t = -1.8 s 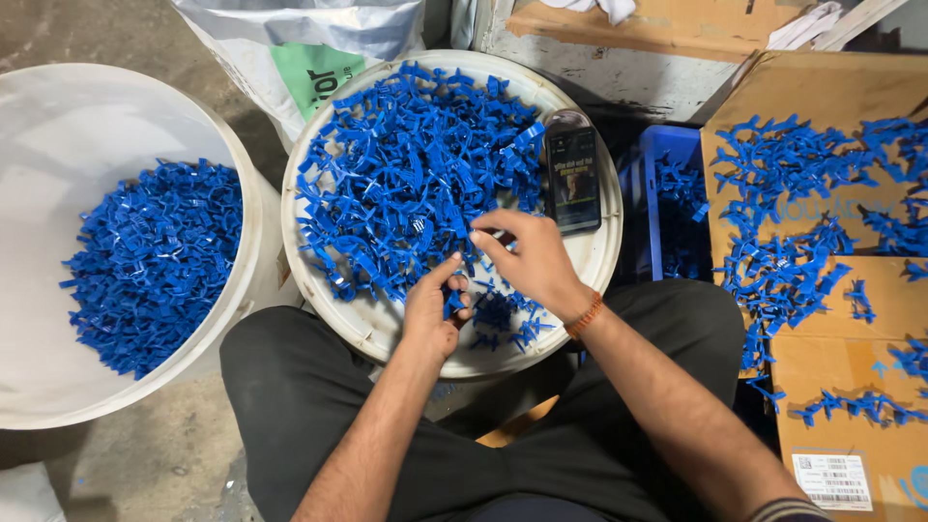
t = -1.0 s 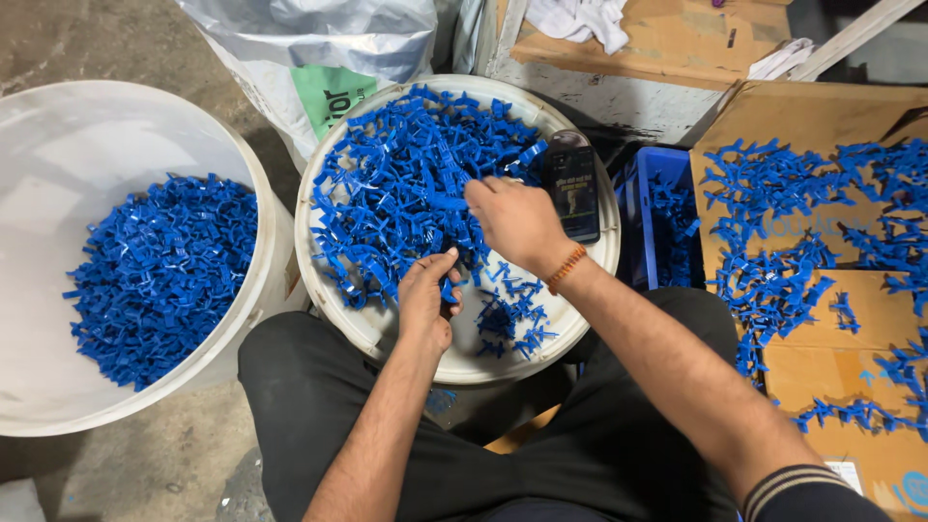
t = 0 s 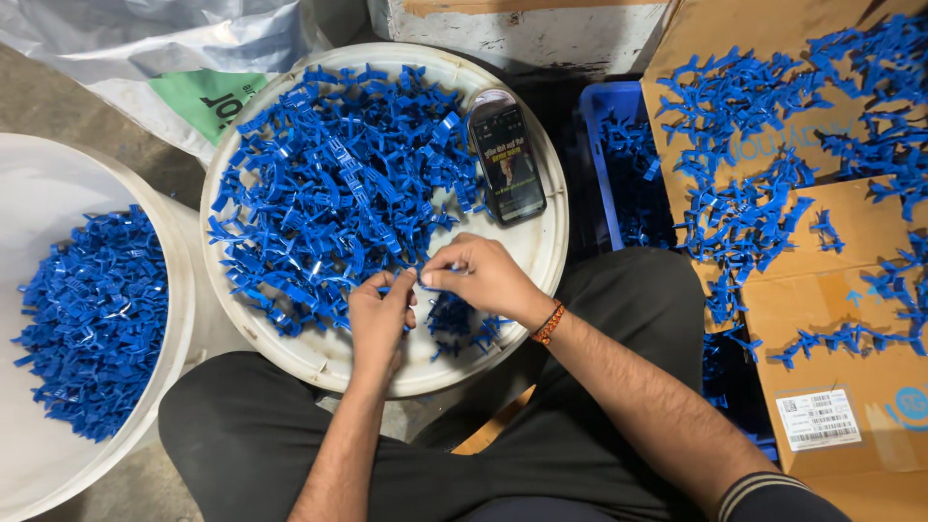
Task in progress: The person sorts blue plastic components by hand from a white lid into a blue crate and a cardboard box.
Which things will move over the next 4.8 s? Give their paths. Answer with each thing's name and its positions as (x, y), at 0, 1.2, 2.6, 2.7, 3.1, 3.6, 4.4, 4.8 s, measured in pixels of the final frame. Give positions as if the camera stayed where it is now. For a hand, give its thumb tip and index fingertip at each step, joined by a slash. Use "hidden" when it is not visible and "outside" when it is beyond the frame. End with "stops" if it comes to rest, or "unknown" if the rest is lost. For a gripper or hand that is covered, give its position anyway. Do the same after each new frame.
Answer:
handful of blue plastic clips: (392, 287) (372, 298) (391, 313) (401, 317) (411, 322) (380, 300) (362, 306) (358, 295)
left hand: (409, 270)/(411, 291) (357, 257)/(368, 277) (402, 268)/(402, 279) (412, 274)/(419, 271) (433, 276)/(438, 289) (368, 255)/(384, 275) (367, 268)/(363, 264) (354, 268)/(360, 257)
right hand: (426, 280)/(427, 275) (419, 269)/(423, 264) (427, 281)/(431, 278) (426, 268)/(432, 274) (429, 261)/(428, 267) (441, 290)/(446, 283) (291, 159)/(308, 124) (323, 134)/(335, 130)

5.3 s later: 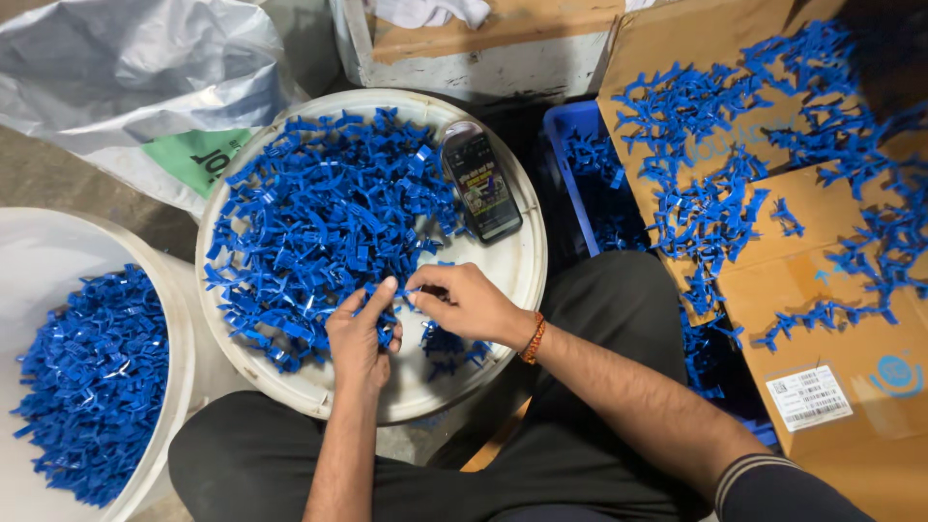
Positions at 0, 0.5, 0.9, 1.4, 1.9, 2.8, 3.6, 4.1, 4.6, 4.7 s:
handful of blue plastic clips: (384, 326) (386, 335) (409, 341) (397, 337) (359, 334) (384, 344) (398, 336) (410, 348) (311, 353) (259, 363)
left hand: (389, 283)/(387, 295) (386, 299)/(388, 305) (422, 306)/(423, 302) (402, 297)/(405, 305) (352, 299)/(362, 288) (390, 308)/(399, 297) (402, 305)/(408, 301) (422, 322)/(425, 331) (303, 321)/(317, 322) (238, 332)/(249, 334)
right hand: (416, 303)/(412, 297) (422, 281)/(424, 280) (417, 285)/(420, 289) (426, 278)/(428, 286) (431, 286)/(433, 282) (415, 291)/(406, 290) (416, 288)/(408, 275) (421, 305)/(421, 298) (435, 320)/(429, 302) (435, 318)/(428, 300)

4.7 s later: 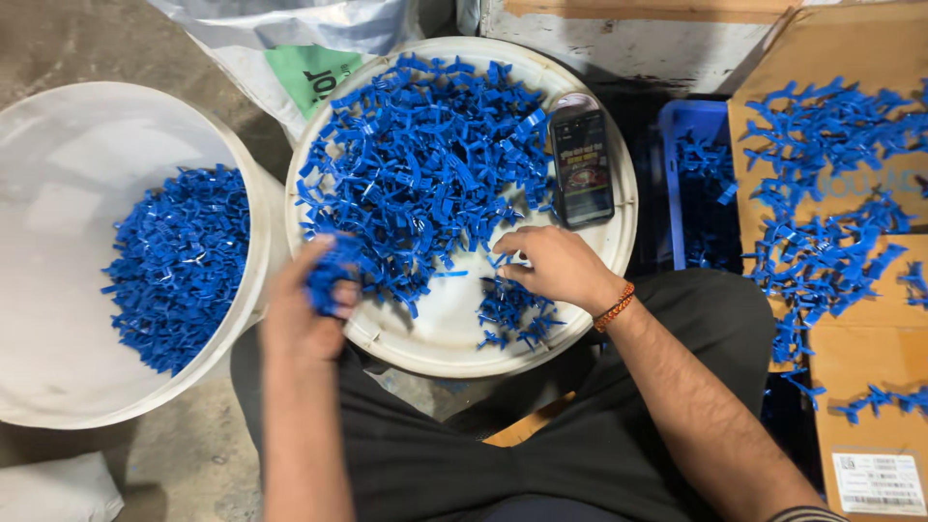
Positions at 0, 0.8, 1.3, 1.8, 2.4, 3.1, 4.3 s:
left hand: (319, 242)/(327, 247) (411, 241)/(391, 227) (427, 239)/(413, 230) (485, 258)/(476, 248) (466, 253)/(458, 254) (496, 264)/(492, 260) (441, 262)/(423, 249)
right hand: (502, 274)/(499, 255) (501, 276)/(498, 259) (483, 248)/(489, 255) (493, 243)/(484, 247) (484, 289)/(487, 283) (493, 241)/(489, 250) (451, 255)/(459, 270)

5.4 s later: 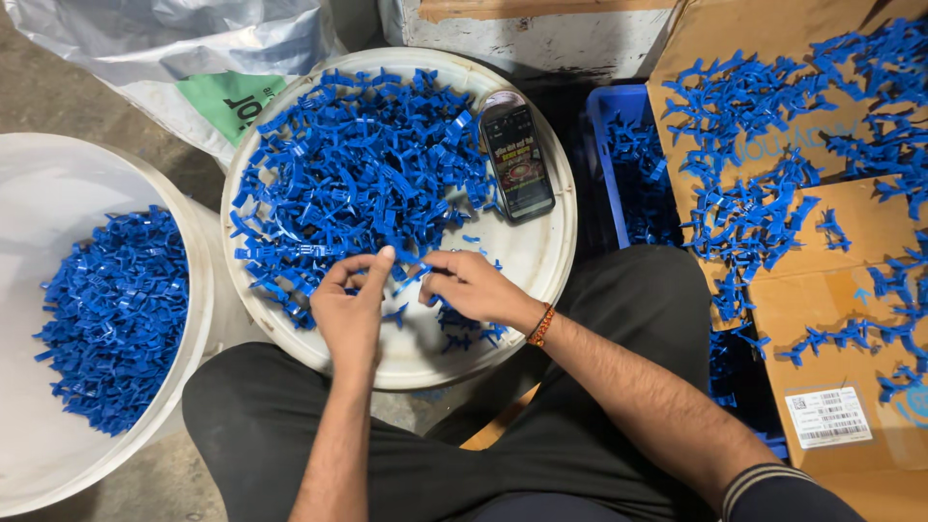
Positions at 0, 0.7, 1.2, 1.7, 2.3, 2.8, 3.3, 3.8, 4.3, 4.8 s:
handful of blue plastic clips: (357, 281) (394, 288) (403, 295) (339, 291) (366, 295) (389, 294) (380, 290) (396, 301) (400, 289) (383, 284)
left hand: (389, 256)/(384, 261) (411, 269)/(413, 281) (433, 276)/(433, 276) (325, 268)/(347, 256) (361, 260)/(363, 265) (384, 255)/(386, 266) (379, 251)/(380, 247) (405, 258)/(414, 259) (440, 279)/(437, 277) (413, 269)/(414, 277)
right hand: (424, 282)/(415, 284) (426, 264)/(422, 266) (442, 238)/(432, 247) (435, 308)/(440, 299) (415, 285)/(411, 276) (405, 238)/(407, 224) (379, 185)/(385, 172) (423, 282)/(420, 287) (451, 276)/(463, 276) (384, 210)/(411, 206)

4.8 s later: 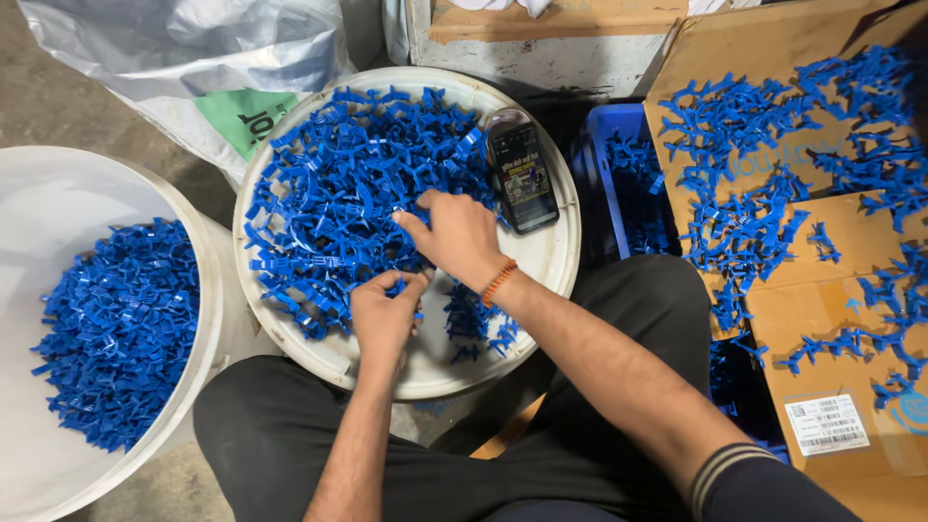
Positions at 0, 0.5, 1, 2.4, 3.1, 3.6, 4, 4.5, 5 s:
handful of blue plastic clips: (396, 290) (373, 288) (394, 288) (418, 318) (427, 315) (422, 307) (426, 313) (413, 311) (398, 303)
blue plastic strip: hidden hidden hidden hidden hidden hidden hidden (418, 240) (435, 283)
left hand: (425, 275)/(425, 283) (384, 248)/(384, 261) (428, 271)/(424, 280) (431, 286)/(441, 298) (422, 289)/(434, 279) (411, 270)/(427, 286) (429, 280)/(431, 282) (418, 278)/(414, 278) (428, 286)/(420, 277)
right hand: (398, 219)/(423, 216) (414, 204)/(429, 207) (441, 303)/(445, 299) (471, 234)/(469, 252) (427, 280)/(423, 265) (432, 248)/(425, 238) (403, 252)/(402, 248) (443, 242)/(450, 234) (451, 310)/(450, 300)

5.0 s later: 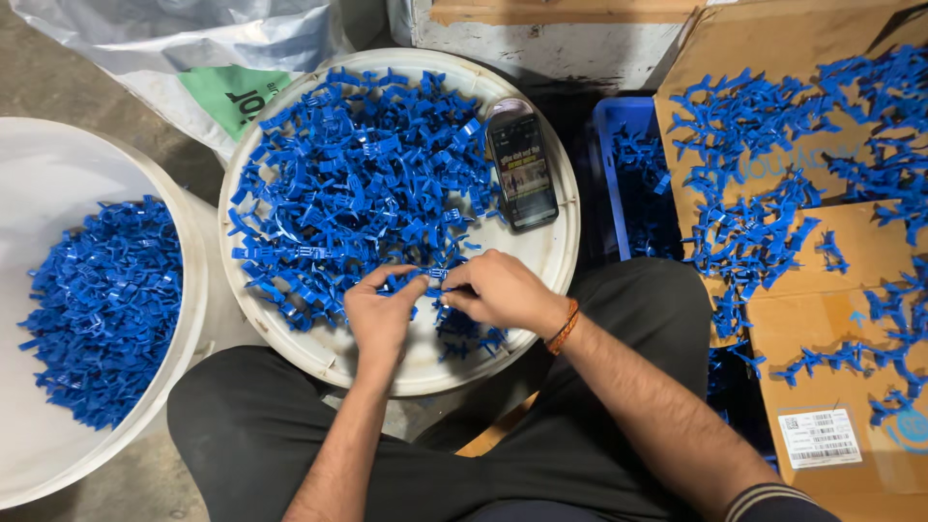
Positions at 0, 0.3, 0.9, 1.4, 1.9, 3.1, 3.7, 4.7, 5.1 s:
handful of blue plastic clips: (393, 293) (395, 298) (426, 321) (386, 308) (365, 297) hidden hidden hidden hidden
blue plastic strip: (431, 274) (427, 273) (413, 272) (425, 272) (409, 276) hidden hidden hidden hidden
left hand: (424, 276)/(416, 267) (406, 266)/(405, 257) (446, 294)/(449, 289) (400, 276)/(402, 277) (362, 264)/(368, 266) (302, 256)/(318, 253) (396, 268)/(405, 258) (345, 262)/(367, 267) (341, 271)/(362, 253)
right hand: (446, 302)/(445, 292) (450, 279)/(449, 279) (445, 257)/(445, 269) (456, 261)/(455, 262) (434, 286)/(435, 270) (448, 267)/(447, 265) (440, 294)/(444, 293) (459, 301)/(456, 296) (436, 241)/(447, 235)

